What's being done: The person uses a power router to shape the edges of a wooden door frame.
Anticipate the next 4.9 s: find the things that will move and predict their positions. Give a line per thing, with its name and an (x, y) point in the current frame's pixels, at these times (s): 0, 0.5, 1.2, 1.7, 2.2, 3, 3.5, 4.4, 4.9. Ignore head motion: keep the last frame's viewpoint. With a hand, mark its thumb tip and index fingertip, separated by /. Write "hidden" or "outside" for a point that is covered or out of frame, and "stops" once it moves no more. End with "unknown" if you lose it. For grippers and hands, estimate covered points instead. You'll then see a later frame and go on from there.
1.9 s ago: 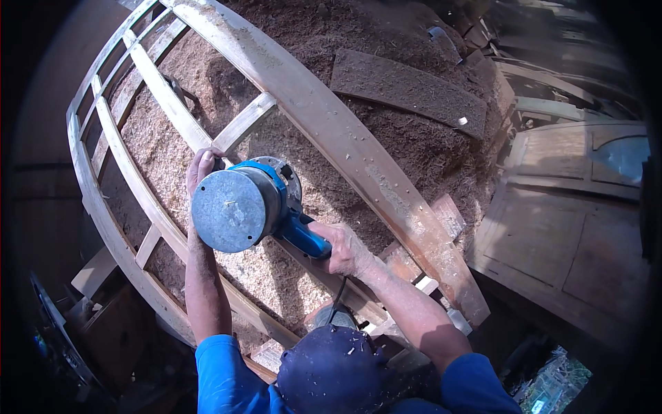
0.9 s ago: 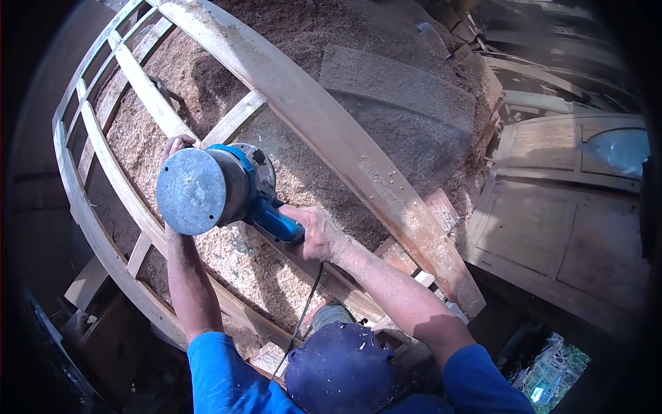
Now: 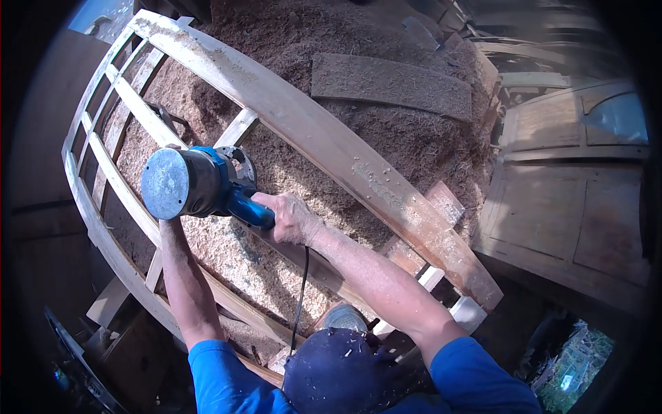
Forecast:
blue and silver power router: (202, 183) (231, 209) (263, 235) (285, 257) (268, 251) (243, 227) (218, 204) (279, 256) (323, 281)
left hand: (173, 162)/(178, 149) (191, 174)/(201, 168) (218, 183)/(231, 185) (237, 203)/(248, 202) (221, 195)/(232, 192) (204, 186)/(214, 179) (186, 174)/(196, 161) (236, 200)/(245, 197) (281, 228)/(290, 227)
right hand: (261, 227)/(253, 207) (296, 257)/(289, 235) (323, 285)/(315, 258) (339, 301)/(332, 277) (327, 297)/(320, 275) (307, 279)/(303, 259) (281, 255)/(279, 236) (344, 303)/(334, 277) (370, 323)/(364, 300)

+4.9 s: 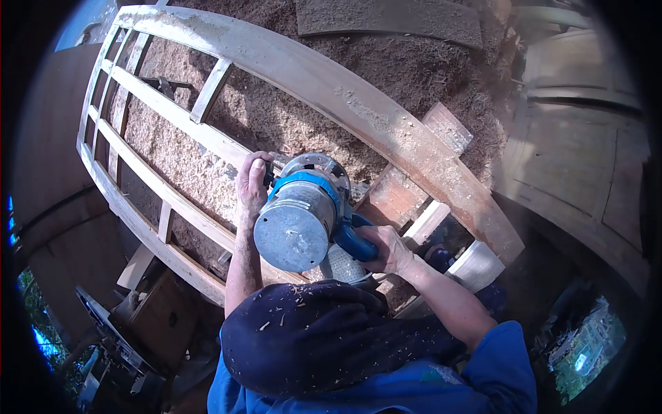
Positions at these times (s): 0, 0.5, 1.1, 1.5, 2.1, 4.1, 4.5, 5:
blue and silver power router: (305, 212) (328, 230) (305, 216) (288, 204) (250, 162) (389, 237) (400, 248) (393, 244)
left hand: (259, 160)/(271, 159) (281, 178)/(291, 175) (257, 170)/(269, 168) (240, 160)/(254, 158) (210, 132)/(221, 130) (348, 203)/(345, 195) (358, 216)/(355, 207) (342, 213)/(342, 205)
right hand: (360, 261)/(352, 234) (378, 270)/(371, 248) (367, 262)/(355, 236) (349, 249)/(339, 226) (309, 202)/(302, 184) (414, 273)/(413, 256) (422, 280)/(422, 268) (419, 272)/(418, 265)

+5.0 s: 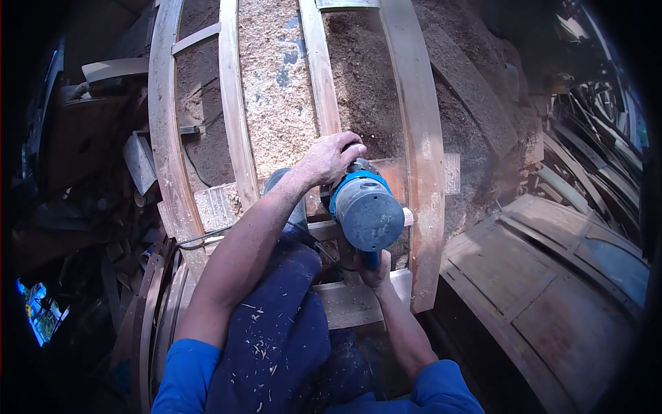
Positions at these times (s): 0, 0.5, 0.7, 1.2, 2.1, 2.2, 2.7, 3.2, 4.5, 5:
blue and silver power router: (364, 208) (359, 181) (357, 171) (350, 123) (359, 203) (359, 210) (360, 225) (357, 239) (349, 230) (364, 233)
left hand: (362, 147)/(358, 145) (356, 118)/(352, 118) (354, 108)/(349, 108) (345, 68)/(341, 67) (362, 142)/(360, 141) (363, 149)/(362, 148) (366, 166)/(362, 166) (363, 181)/(359, 181) (361, 172)/(358, 172) (385, 177)/(378, 177)
right hand: (356, 254)/(361, 247) (353, 236)/(361, 224) (354, 226)/(362, 215) (351, 189)/(359, 176) (351, 257)/(360, 243) (352, 260)/(360, 246) (354, 272)/(363, 255) (355, 281)/(362, 264) (349, 278)/(356, 261) (353, 281)/(362, 265)

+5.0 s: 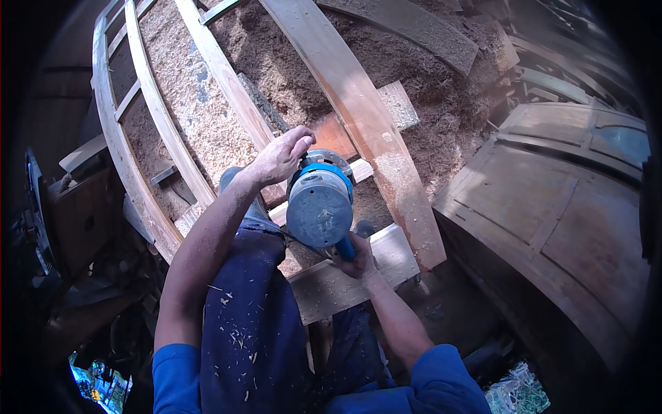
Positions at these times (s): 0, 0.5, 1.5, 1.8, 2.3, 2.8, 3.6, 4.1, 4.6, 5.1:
blue and silver power router: (320, 202) (346, 187) (360, 159) (353, 152) (343, 131) (353, 142) (370, 172) (359, 153) (345, 131) (326, 99)
left hand: (308, 138)/(309, 140) (340, 121)/(338, 125) (354, 96)/(352, 102) (344, 89)/(342, 96) (330, 69)/(328, 78) (340, 82)/(336, 88) (366, 111)/(363, 114) (351, 91)/(351, 97) (335, 68)/(335, 76) (316, 40)/(318, 49)
right hand: (334, 255)/(337, 236) (353, 243)/(356, 225) (370, 219)/(374, 205) (365, 213)/(370, 201) (363, 194)/(367, 177) (368, 205)/(373, 188) (371, 231)/(375, 215) (362, 216)/(367, 201) (350, 195)/(357, 181) (334, 166)/(343, 151)

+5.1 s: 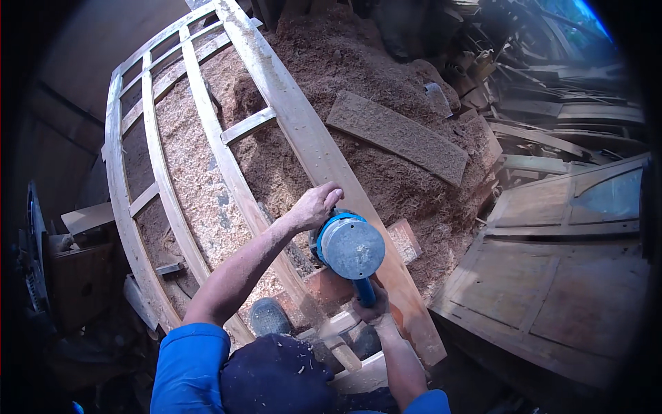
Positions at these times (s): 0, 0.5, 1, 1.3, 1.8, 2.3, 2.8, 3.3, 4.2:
blue and silver power router: (346, 246) (333, 226) (346, 228) (352, 239) (363, 259) (375, 275) (372, 269) (343, 229) (309, 184)
left hand: (339, 191)/(338, 197) (322, 172)/(323, 178) (328, 175)/(329, 181) (334, 185)/(334, 191) (347, 206)/(346, 210) (363, 226)/(359, 227) (360, 219)/(357, 219) (329, 176)/(329, 181) (297, 134)/(300, 140)
right hand: (352, 300)/(359, 287) (347, 283)/(353, 271) (360, 282)/(362, 267) (364, 291)/(367, 276) (370, 306)/(374, 290) (377, 321)/(381, 307) (373, 317)/(377, 306) (352, 285)/(357, 269) (322, 240)/(329, 229)

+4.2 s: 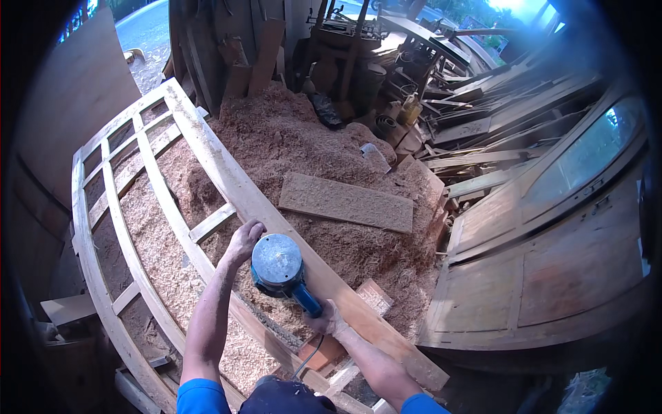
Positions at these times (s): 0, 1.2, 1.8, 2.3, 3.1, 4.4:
blue and silver power router: (279, 269) (287, 274) (305, 287) (329, 305) (276, 249) (258, 220)
left hand: (260, 226)/(262, 231) (266, 232)/(268, 237) (283, 246)/(285, 250) (309, 267)/(307, 267) (257, 213)/(259, 214) (253, 183)/(258, 181)
right hand: (303, 315)/(306, 304) (315, 319)/(316, 306) (332, 332)/(334, 320) (351, 346)/(352, 335) (301, 297)/(302, 283) (268, 273)/(269, 263)

